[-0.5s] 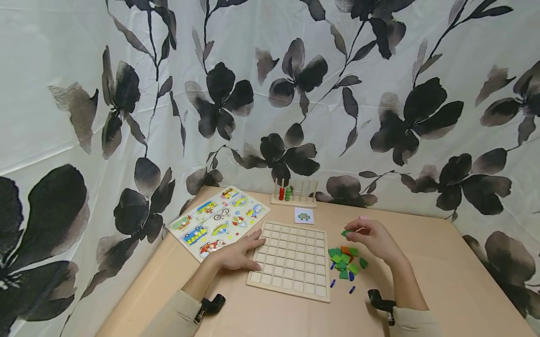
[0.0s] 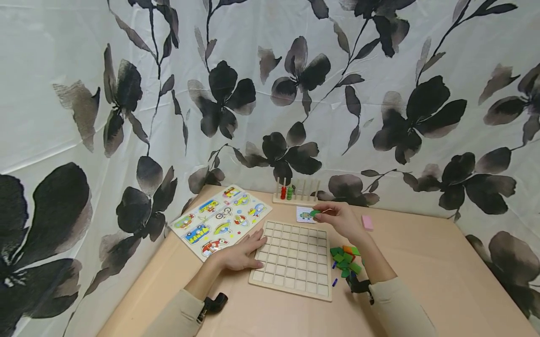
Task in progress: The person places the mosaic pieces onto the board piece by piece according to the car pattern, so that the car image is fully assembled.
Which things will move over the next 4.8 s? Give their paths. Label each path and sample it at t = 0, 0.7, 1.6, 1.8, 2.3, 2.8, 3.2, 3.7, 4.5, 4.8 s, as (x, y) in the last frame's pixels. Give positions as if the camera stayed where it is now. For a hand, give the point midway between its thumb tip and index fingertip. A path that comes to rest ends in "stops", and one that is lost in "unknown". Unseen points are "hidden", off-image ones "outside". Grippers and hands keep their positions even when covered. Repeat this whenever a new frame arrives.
dark green quarter-circle mosaic tile: (314, 213) (293, 225) (288, 233) (288, 234) (287, 235) (287, 235) (287, 235) (286, 242) stops
right hand: (314, 214) (292, 225) (286, 236) (286, 237) (285, 236) (285, 237) (285, 237) (285, 243) (291, 231) (313, 229)

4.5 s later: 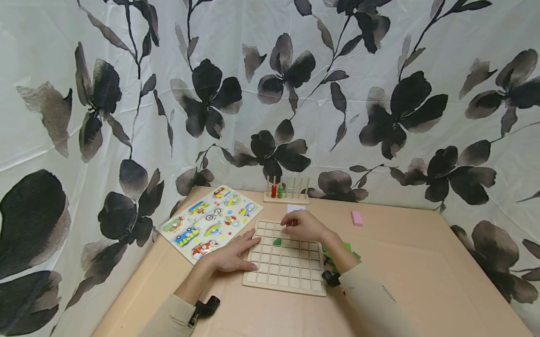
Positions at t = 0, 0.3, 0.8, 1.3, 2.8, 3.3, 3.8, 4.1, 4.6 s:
light green square mosaic tile: (347, 246) (347, 246) (347, 246) (347, 246) (347, 237) (327, 231) (300, 231) (290, 235) (287, 240)
right hand: (280, 230) (302, 227) (324, 228) (333, 233) (347, 238) (324, 231) (297, 232) (287, 232) (285, 238)

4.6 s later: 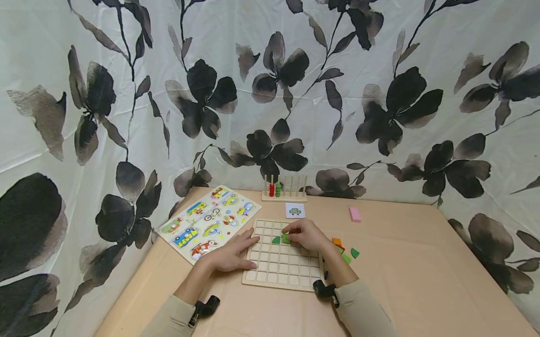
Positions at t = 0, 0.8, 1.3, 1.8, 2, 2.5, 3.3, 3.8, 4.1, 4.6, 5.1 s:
right hand: (283, 236) (282, 236) (282, 236) (281, 240) (281, 242) (284, 244) (302, 234) (323, 225) (332, 226) (341, 237) (344, 246)

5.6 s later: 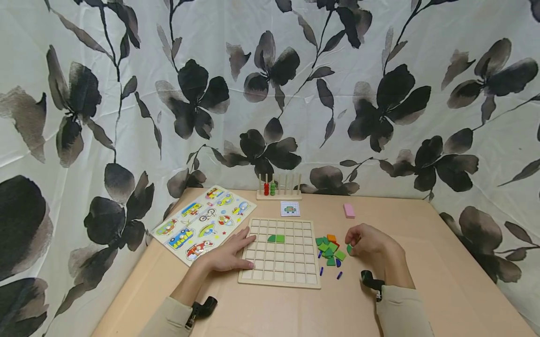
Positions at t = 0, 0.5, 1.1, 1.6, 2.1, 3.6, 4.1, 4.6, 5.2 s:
dark green quarter-circle mosaic tile: (349, 249) (349, 247) (324, 225) (302, 228) (291, 234) (288, 238) stops
right hand: (348, 251) (346, 248) (322, 225) (300, 232) (288, 237) (286, 244) (287, 245) (297, 232) (322, 232)

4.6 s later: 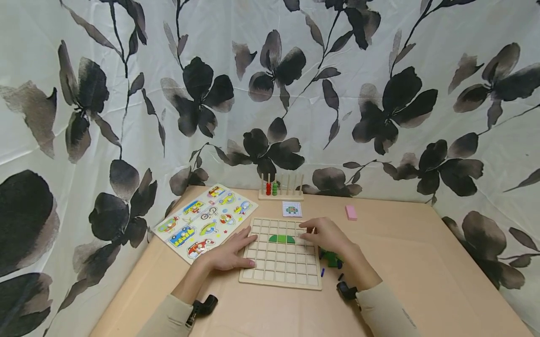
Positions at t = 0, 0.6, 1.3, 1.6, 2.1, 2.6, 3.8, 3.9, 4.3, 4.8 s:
dark green quarter-circle mosaic tile: (329, 255) (329, 255) (329, 255) (329, 254) (328, 251) (316, 239) (279, 231) (276, 235) (268, 244) (264, 246)
right hand: (298, 233) (324, 234) (330, 257) (332, 257) (328, 252) (314, 242) (275, 234) (273, 236) (267, 244) (262, 245)

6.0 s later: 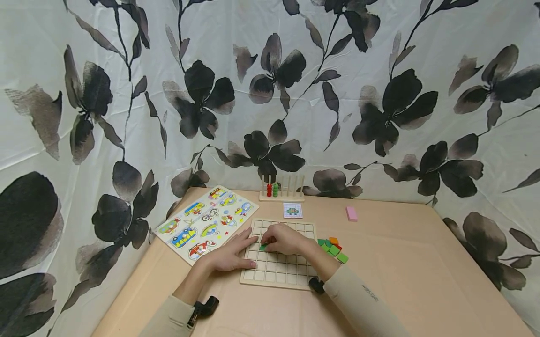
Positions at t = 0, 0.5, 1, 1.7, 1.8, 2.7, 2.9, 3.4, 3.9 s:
right hand: (262, 249) (278, 241) (305, 233) (321, 249) (320, 250) stops

